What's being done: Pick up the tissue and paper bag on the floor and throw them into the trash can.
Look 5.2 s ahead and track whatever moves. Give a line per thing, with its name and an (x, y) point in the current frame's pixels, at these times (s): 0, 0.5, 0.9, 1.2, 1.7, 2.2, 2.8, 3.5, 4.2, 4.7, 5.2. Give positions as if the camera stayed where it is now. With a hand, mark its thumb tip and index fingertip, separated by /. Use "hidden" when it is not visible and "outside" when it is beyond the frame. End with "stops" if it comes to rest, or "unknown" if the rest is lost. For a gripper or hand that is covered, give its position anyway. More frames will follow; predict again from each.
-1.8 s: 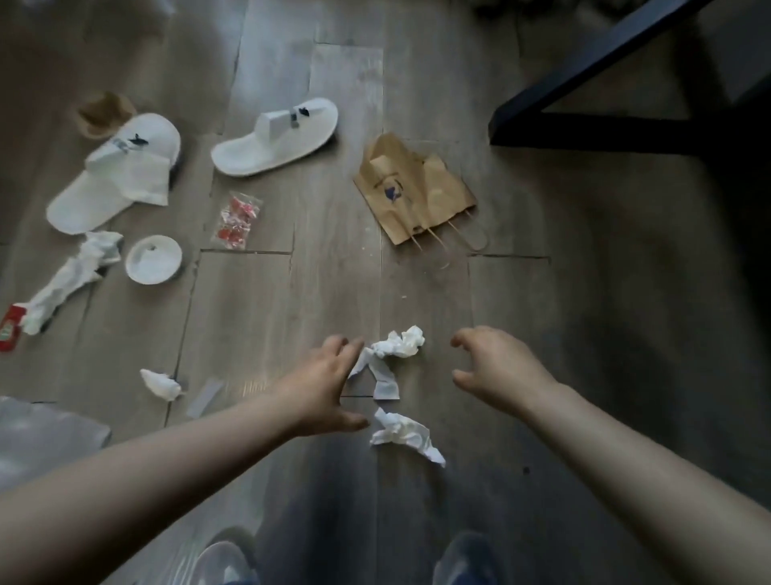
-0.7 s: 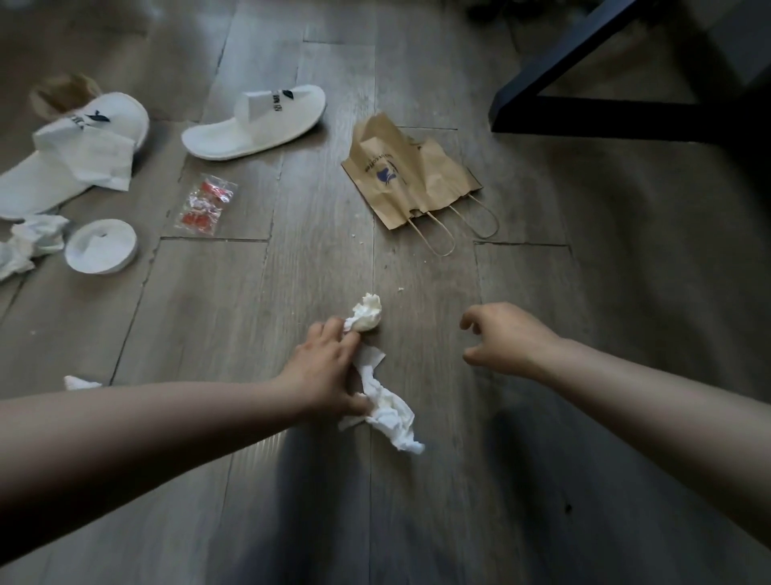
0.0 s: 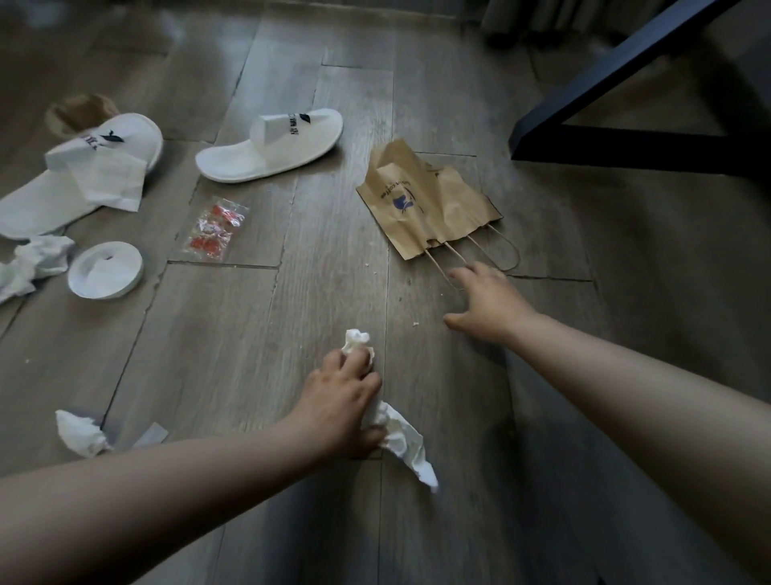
crumpled white tissues: (388, 416) (364, 399) (365, 399) (365, 399) (365, 396) (291, 423) (146, 469) (157, 511) (139, 521) (106, 542) (125, 569)
brown paper bag: (424, 201) (460, 301) (465, 303) (464, 303) (467, 296) (431, 296) (294, 344) (311, 350) (325, 345) (321, 347) (327, 353)
left hand: (392, 429)/(378, 379) (351, 400)/(336, 372) (354, 396)/(339, 366) (354, 393)/(341, 363) (355, 390)/(341, 362) (273, 426)/(260, 411) (133, 505)/(75, 420) (180, 472)/(135, 424) (155, 477)/(139, 469) (107, 521)/(88, 508) (141, 583)/(114, 544)
right hand: (444, 316)/(451, 273) (433, 346)/(457, 347) (429, 344)/(499, 269) (424, 344)/(496, 271) (441, 338)/(504, 275) (425, 344)/(452, 280) (284, 413)/(291, 313) (304, 415)/(312, 317) (314, 412)/(328, 317) (316, 418)/(328, 320) (320, 423)/(332, 325)

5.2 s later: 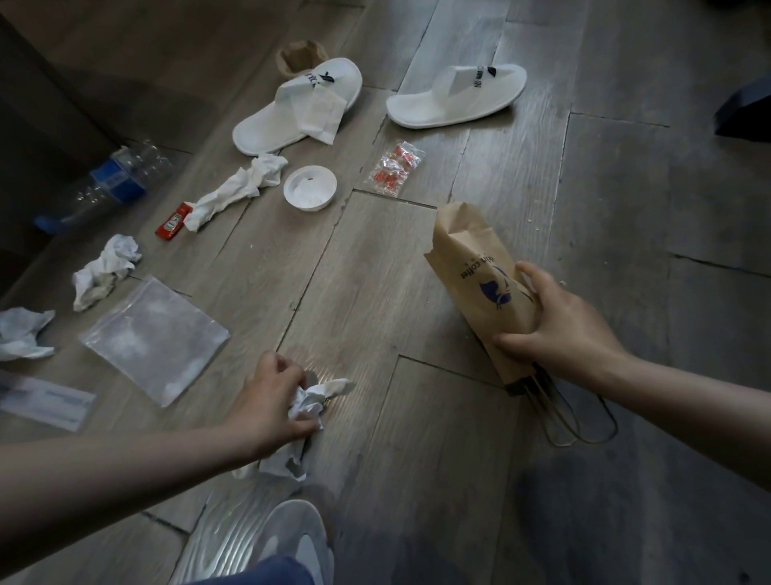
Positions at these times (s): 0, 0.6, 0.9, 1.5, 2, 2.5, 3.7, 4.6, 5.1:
crumpled white tissues: (306, 413) (310, 414) (310, 407) (377, 260) outside hidden hidden hidden hidden
brown paper bag: (485, 291) (477, 304) (485, 300) (537, 229) outside hidden hidden hidden hidden
left hand: (322, 424)/(310, 389) (322, 421)/(321, 398) (316, 402)/(311, 393) (384, 262)/(378, 258) outside unknown
right hand: (493, 340)/(516, 259) (486, 352)/(505, 272) (492, 349)/(515, 269) (530, 288)/(572, 209) outside unknown

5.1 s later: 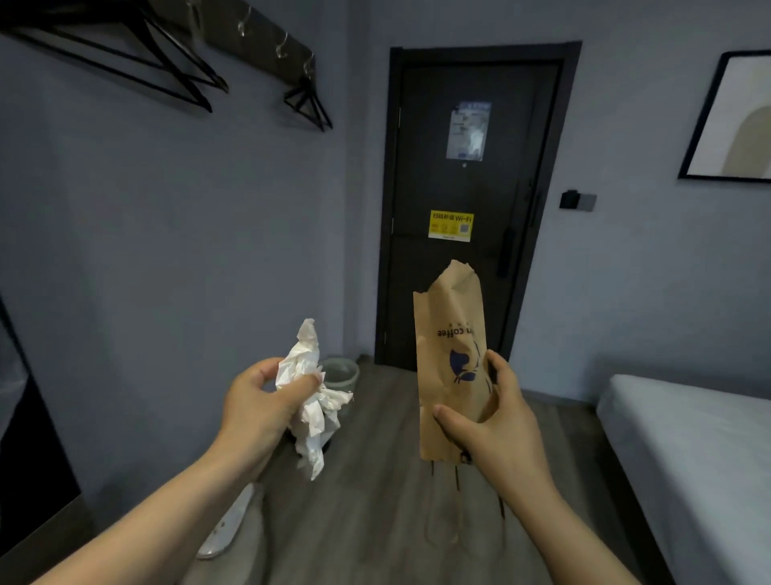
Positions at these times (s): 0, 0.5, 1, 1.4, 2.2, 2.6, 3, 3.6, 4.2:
crumpled white tissues: (311, 396) (326, 329) (334, 304) (333, 289) (298, 322) (299, 360) (300, 379) (316, 375) (315, 359)
brown paper bag: (453, 359) (422, 297) (399, 275) (385, 270) (327, 304) (317, 345) (310, 365) stops
left hand: (321, 374)/(315, 377) (336, 312)/(329, 317) (335, 293)/(334, 296) (335, 283)/(331, 285) (296, 323)/(294, 326) (298, 365)/(296, 365) (300, 383)/(297, 384) (314, 374)/(305, 377) (308, 365)/(303, 366)
right hand: (436, 406)/(488, 344) (417, 331)/(442, 298) (396, 301)/(413, 282) (386, 290)/(393, 276) (333, 328)/(335, 324) (323, 368)/(327, 367) (321, 384)/(325, 385) (332, 375)/(335, 375) (331, 358)/(332, 356)

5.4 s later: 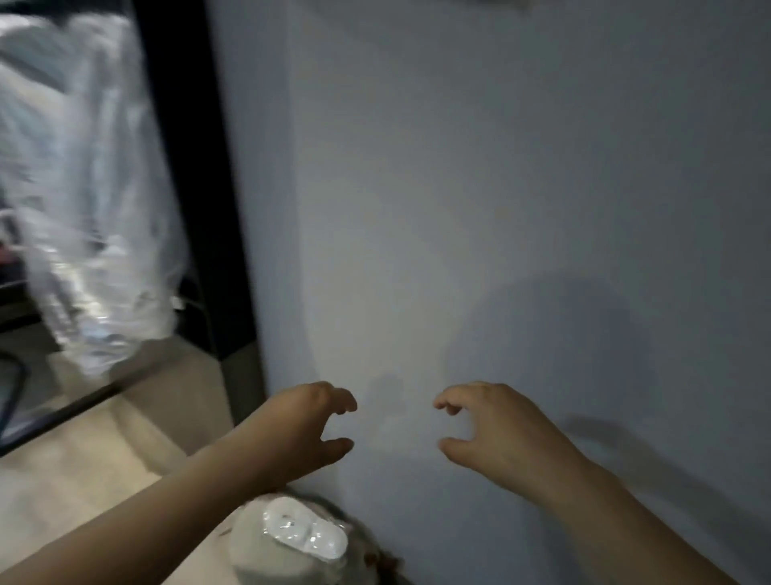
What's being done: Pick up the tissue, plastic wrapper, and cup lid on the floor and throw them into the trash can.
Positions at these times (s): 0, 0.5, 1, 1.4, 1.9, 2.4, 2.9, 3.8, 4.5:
left hand: (359, 437)/(366, 398) outside unknown
right hand: (432, 433)/(423, 392) outside outside outside outside outside outside outside outside

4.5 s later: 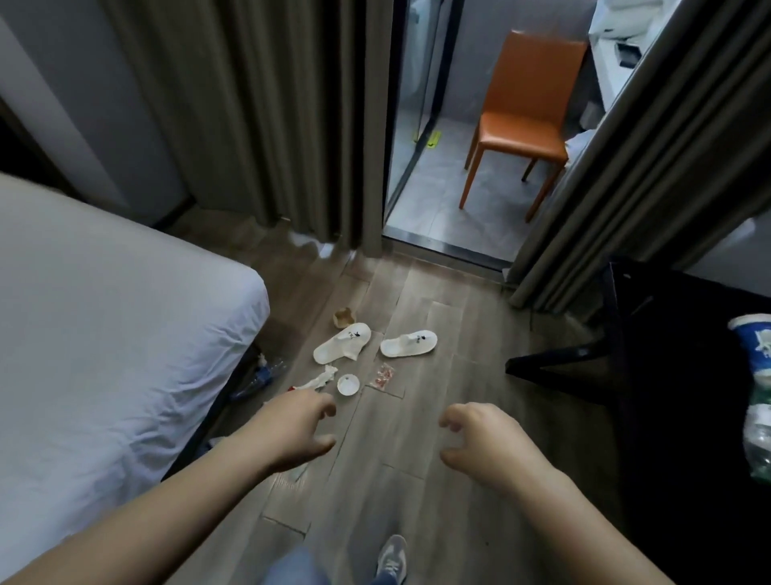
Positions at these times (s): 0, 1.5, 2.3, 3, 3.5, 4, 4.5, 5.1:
long twisted white tissue: (318, 380) (318, 380) (318, 380) (318, 380) (318, 380) (318, 380) (312, 387) (309, 401)
clear wrapper with red print: (382, 378) (382, 378) (382, 378) (378, 379) (369, 381) (369, 381) (373, 392) (368, 395)
flat white tissue: (349, 349) (349, 349) (349, 349) (349, 349) (349, 349) (363, 371) (366, 375) (363, 384)
left hand: (344, 433)/(343, 407) (347, 366)/(340, 364) (324, 393)/(318, 388) (330, 395)/(323, 387) (325, 391)/(318, 386) (325, 387)/(316, 371) (328, 389)/(329, 373) (322, 402)/(311, 389)
right hand: (440, 444)/(436, 414) (388, 351)/(384, 346) (367, 382)/(360, 376) (378, 385)/(377, 369) (364, 361)/(357, 346) (363, 370)/(356, 361) (376, 391)/(359, 376) (368, 389)/(369, 389)

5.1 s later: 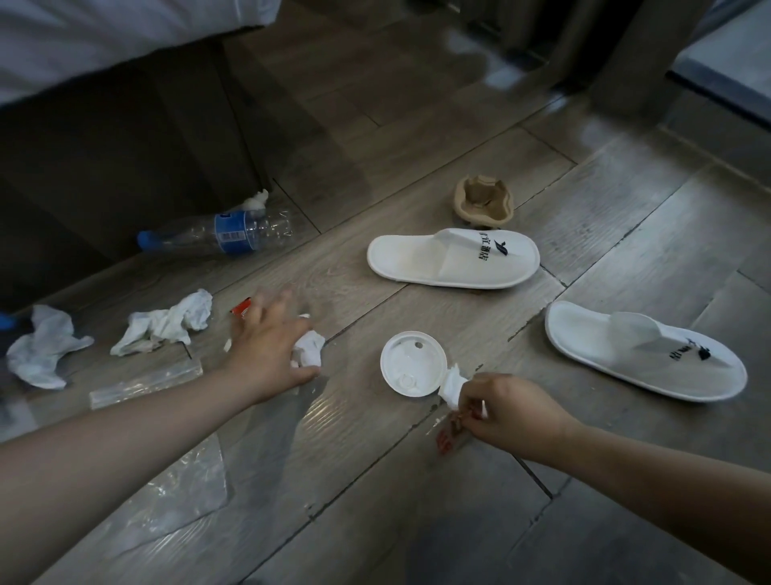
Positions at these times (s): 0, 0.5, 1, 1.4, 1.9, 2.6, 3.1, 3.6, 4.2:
long twisted white tissue: (301, 347) (302, 342) (303, 344) (302, 345) (303, 344) (295, 366) (259, 388) (166, 442) (169, 434)
red ketchup packet: (242, 306) (252, 304) (257, 304) (274, 314) (268, 306) (275, 312) (205, 351) (124, 396) (135, 396)
clear wrapper with red print: (453, 431) (423, 391) (422, 392) (398, 382) (393, 380) (403, 377) (398, 382) (374, 405) hidden
white cup lid: (413, 363) (413, 363) (413, 363) (403, 356) (404, 344) (401, 340) (398, 348) (381, 364) (379, 370)
clear plastic zip bag: (163, 464) (163, 464) (163, 464) (163, 464) (163, 464) (163, 464) (163, 464) (163, 464) (147, 457)
left hand: (321, 370)/(315, 321) (329, 353)/(272, 284) (330, 346)/(295, 311) (321, 354)/(263, 296) (340, 341)/(290, 289) (311, 350)/(293, 331) (269, 378)/(255, 359) (210, 429)/(153, 402) (195, 431)/(161, 408)
right hand: (463, 415)/(467, 416) (436, 407)/(465, 366) (411, 402)/(456, 363) (379, 388)/(439, 328) (384, 374)/(406, 316) (387, 374)/(398, 304) (386, 379)/(399, 310) (364, 406)/(382, 328) (360, 408)/(377, 338)

